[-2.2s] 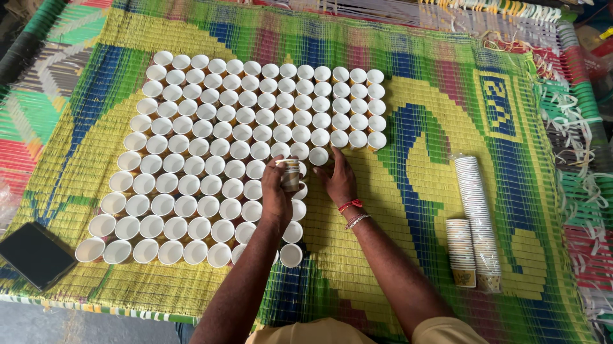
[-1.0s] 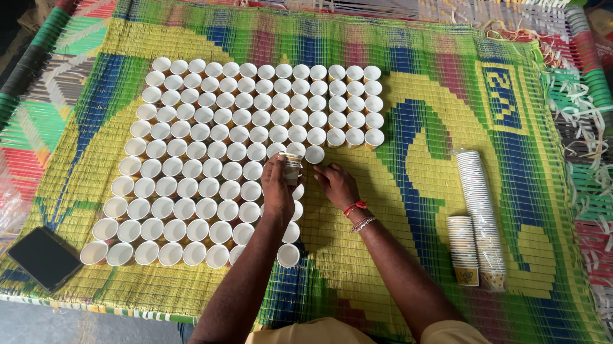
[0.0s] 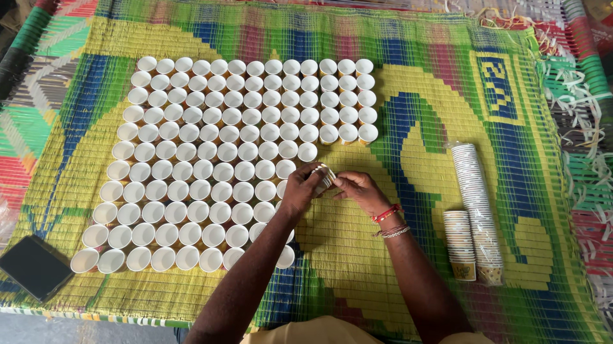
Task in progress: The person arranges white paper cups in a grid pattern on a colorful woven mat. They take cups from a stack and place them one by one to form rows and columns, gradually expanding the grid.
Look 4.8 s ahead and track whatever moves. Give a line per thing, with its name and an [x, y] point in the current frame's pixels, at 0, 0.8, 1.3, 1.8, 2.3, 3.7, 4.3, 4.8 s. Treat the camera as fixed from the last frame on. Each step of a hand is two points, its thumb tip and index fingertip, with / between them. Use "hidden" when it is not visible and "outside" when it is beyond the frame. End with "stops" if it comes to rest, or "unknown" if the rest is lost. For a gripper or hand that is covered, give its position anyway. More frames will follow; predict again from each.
small stack of paper cups: [323, 179] [310, 176] [308, 176] [308, 176] [310, 179] [328, 186] [334, 192] [342, 189]
white and yellow paper cup: hidden hidden hidden hidden hidden [343, 171] [353, 155] [349, 155]
left hand: [321, 171]/[325, 167] [305, 163]/[309, 162] [302, 162]/[306, 159] [302, 163]/[306, 161] [303, 164]/[309, 162] [324, 173]/[329, 172] [336, 177]/[339, 176] [342, 176]/[345, 173]
right hand: [338, 181]/[331, 181] [332, 163]/[341, 158] [327, 165]/[335, 158] [326, 164]/[334, 157] [325, 164]/[333, 155] [352, 176]/[349, 176] [345, 165]/[358, 160] [342, 163]/[358, 153]

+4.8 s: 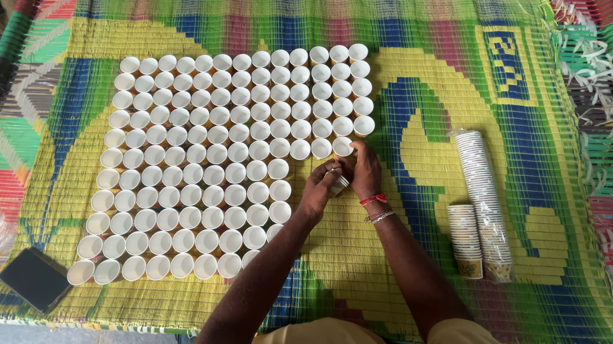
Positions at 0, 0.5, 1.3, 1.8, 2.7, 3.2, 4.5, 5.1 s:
small stack of paper cups: [338, 183] [339, 183] [339, 183] [338, 184] [344, 183] [348, 185] stops
left hand: [337, 171]/[340, 166] [338, 170]/[342, 166] [337, 170]/[341, 165] [336, 170]/[340, 168] [342, 169]/[347, 169] [348, 170]/[351, 167] [354, 172]/[356, 168] [349, 171]/[351, 171]
right hand: [337, 156]/[353, 144] [337, 157]/[355, 139] [340, 158]/[356, 137] [338, 157]/[358, 133] [357, 184]/[350, 184] [375, 164]/[372, 163] [358, 156]/[366, 144] [367, 163]/[378, 146]

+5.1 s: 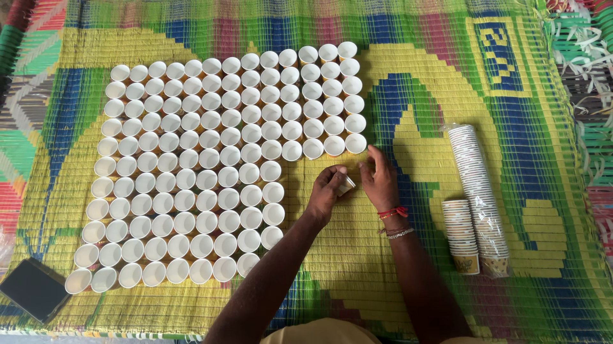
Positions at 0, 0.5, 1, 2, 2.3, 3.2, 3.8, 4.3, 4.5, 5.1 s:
small stack of paper cups: [345, 185] [342, 185] [340, 186] [337, 190] [330, 194] [298, 182] [241, 183] [244, 184] [247, 185] [254, 185]
white and yellow paper cup: hidden hidden hidden hidden [339, 183] [327, 172] [301, 172] [296, 172] stops
left hand: [342, 171]/[344, 170] [339, 174]/[341, 173] [340, 183]/[343, 175] [335, 188]/[337, 191] [336, 194]/[328, 186] [298, 184]/[297, 177] [234, 181]/[241, 177] [240, 183]/[246, 179] [242, 183]/[249, 180] [248, 184]/[254, 180]
right hand: [359, 163]/[370, 145] [354, 186]/[351, 173] [354, 187]/[352, 187] [354, 187]/[346, 188] [356, 181]/[348, 184] [342, 174]/[338, 174] [299, 181]/[306, 176] [297, 181]/[302, 173] [296, 181]/[304, 171] [296, 182]/[305, 166]

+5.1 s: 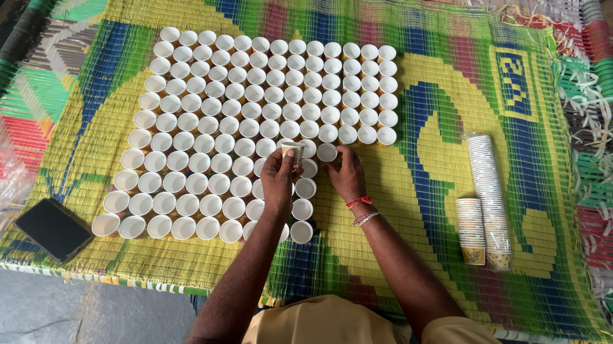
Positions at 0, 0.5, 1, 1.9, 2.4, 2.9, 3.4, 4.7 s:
small stack of paper cups: [292, 155] [336, 160] [364, 168] [350, 154] [348, 154] stops
left hand: [289, 152]/[292, 151] [334, 168]/[330, 154] [356, 184]/[349, 164] [355, 186]/[342, 163] stops
right hand: [324, 163]/[337, 149] [353, 172]/[354, 153] [364, 176]/[370, 155] [345, 162]/[361, 141] [344, 165]/[360, 141] [343, 165]/[361, 140] [344, 164]/[363, 137] [342, 165]/[367, 136]

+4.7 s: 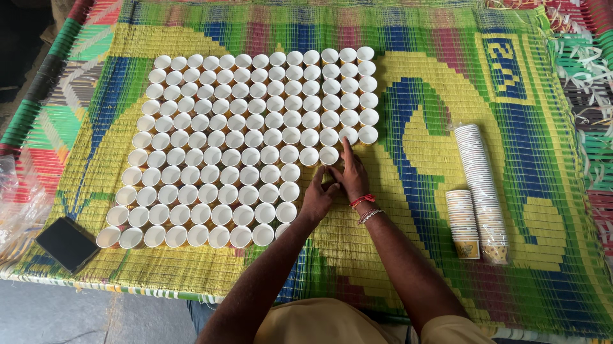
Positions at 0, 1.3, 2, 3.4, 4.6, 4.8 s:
medium unwrapped stack of paper cups: [463, 224] [465, 216] [464, 215] [369, 182] [352, 200] [350, 202]
left hand: [338, 186]/[326, 165] [447, 246]/[439, 198] [463, 252]/[448, 208] [362, 207]/[341, 185] [355, 210]/[346, 169] [353, 209]/[346, 171]
right hand: [328, 168]/[347, 137] [450, 204]/[463, 176] [448, 203]/[461, 176] [384, 169]/[382, 162] [373, 173]/[363, 178] [374, 173]/[365, 177]

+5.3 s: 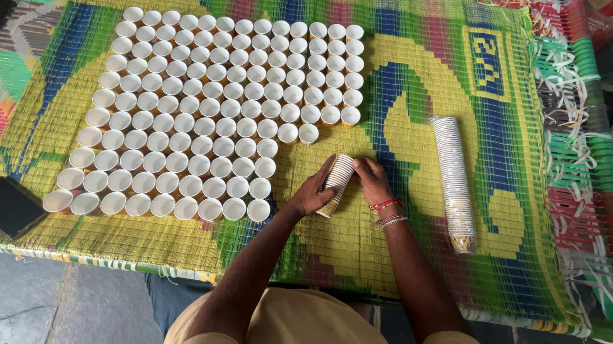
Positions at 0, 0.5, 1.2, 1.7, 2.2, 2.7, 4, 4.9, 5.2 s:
medium unwrapped stack of paper cups: [334, 185] [335, 184] [334, 185] [325, 176] [319, 174] [320, 174] [325, 180] stops
white and yellow paper cup: hidden hidden [348, 153] [349, 138] [332, 130] stops
white and yellow paper cup: hidden hidden hidden hidden hidden hidden hidden [341, 155] [352, 147]
left hand: [337, 190]/[332, 153] [342, 188]/[336, 151] [339, 187]/[332, 152] [329, 176]/[314, 146] [323, 171]/[306, 146] [323, 172]/[307, 147] [328, 180]/[315, 148] [329, 189]/[323, 154] [330, 186]/[322, 150]
right hand: [357, 161]/[351, 161] [359, 161]/[351, 161] [358, 155]/[355, 155] [348, 145]/[358, 136] [327, 141]/[339, 123] [327, 141]/[342, 122] [339, 158]/[335, 154] [352, 155]/[346, 156] [362, 149]/[362, 148]

